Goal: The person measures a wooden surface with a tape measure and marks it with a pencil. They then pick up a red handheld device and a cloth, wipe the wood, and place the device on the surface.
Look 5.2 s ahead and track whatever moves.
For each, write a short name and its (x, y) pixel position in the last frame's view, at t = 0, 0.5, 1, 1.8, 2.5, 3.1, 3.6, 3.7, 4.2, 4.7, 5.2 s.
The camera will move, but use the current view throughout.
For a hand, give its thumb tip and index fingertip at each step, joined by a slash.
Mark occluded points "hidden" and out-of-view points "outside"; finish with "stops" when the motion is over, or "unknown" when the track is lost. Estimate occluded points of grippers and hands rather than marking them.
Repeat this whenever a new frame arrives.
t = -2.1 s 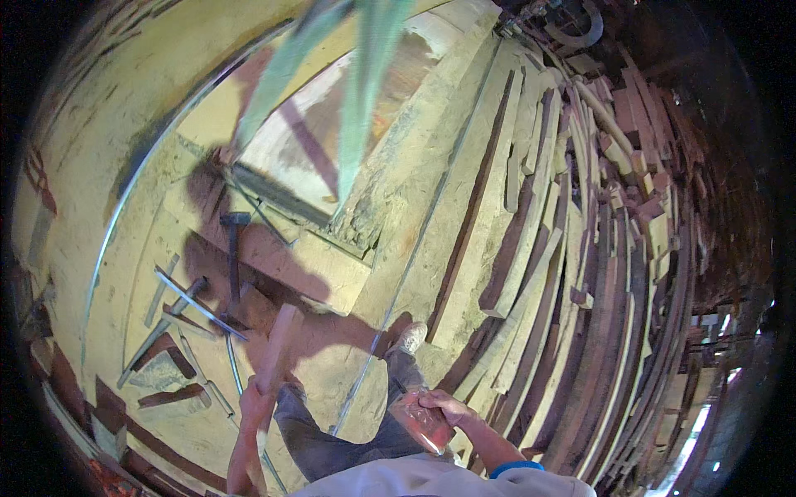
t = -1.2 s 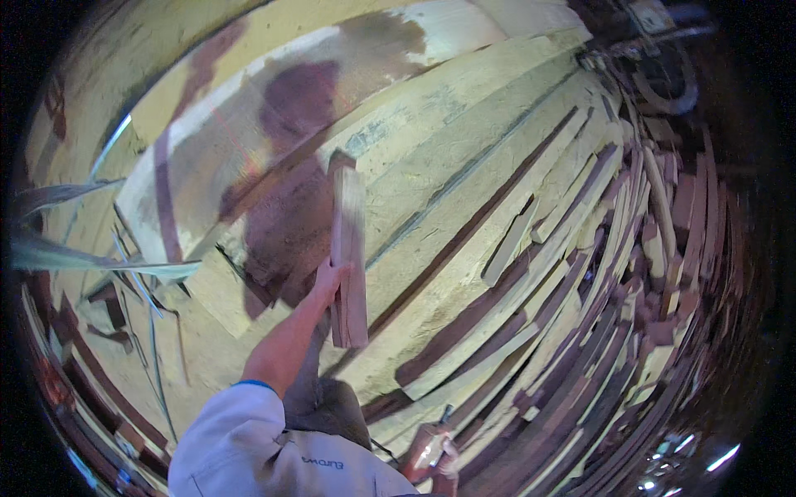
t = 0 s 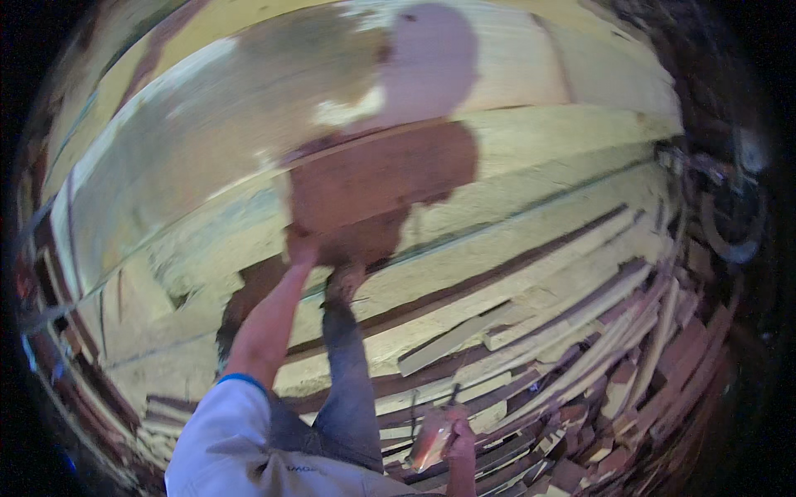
red handheld remote in clear plastic wrap: (434, 439) (432, 423) (422, 440) (381, 482) (362, 492) (386, 472) (478, 457) (483, 454) (527, 434) (501, 339) (445, 290)
short reddish-brown wooden batten: (291, 214) (300, 186) stops
left hand: (316, 228)/(298, 221) (282, 237)/(269, 233) (237, 342)/(234, 337) (204, 401)/(206, 395) (191, 385)/(193, 381) (322, 438)/(313, 396) (487, 459)/(481, 430) (486, 452)/(482, 427) (531, 448)/(537, 429) (507, 354)/(494, 329) (446, 312)/(437, 280)
right hand: (458, 426)/(448, 412) (449, 413)/(439, 402) (440, 439)/(435, 413) (421, 479)/(405, 462) (396, 487)/(381, 471) (407, 464)/(396, 450) (504, 456)/(505, 445) (509, 458)/(511, 447) (536, 438)/(535, 420) (494, 344)/(488, 324) (409, 341)/(423, 351)

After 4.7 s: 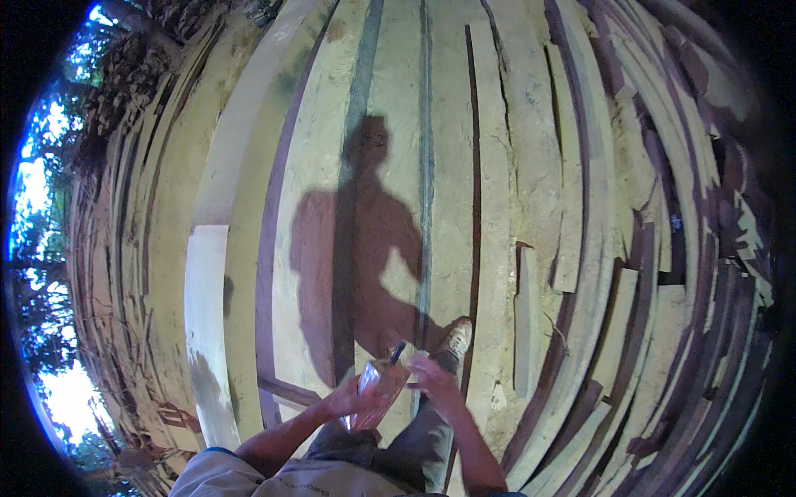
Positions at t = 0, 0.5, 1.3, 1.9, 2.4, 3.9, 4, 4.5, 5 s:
red handheld remote in clear plastic wrap: (374, 395) (355, 385) (301, 317) (279, 168) (331, 56) (345, 26) (339, 24) (329, 14) (333, 13)
pale tapered wooden batten: (527, 321) (527, 321) (488, 272) (368, 56) (360, 42) (355, 15) stops
left hand: (382, 405)/(380, 386) (367, 397)/(356, 381) (319, 314)/(316, 300) (281, 163)/(284, 171) (335, 42)/(337, 66) (340, 25)/(344, 38) (334, 22)/(337, 34) (324, 11)/(325, 22) (327, 9)/(329, 20)
right hand: (427, 377)/(424, 360) (519, 361)/(545, 349) (497, 354)/(516, 340) (394, 71)/(410, 63) (378, 43)/(379, 48) (366, 20)/(365, 10) (350, 12)/(352, 16) (323, 12)/(329, 22) (327, 12)/(333, 21)

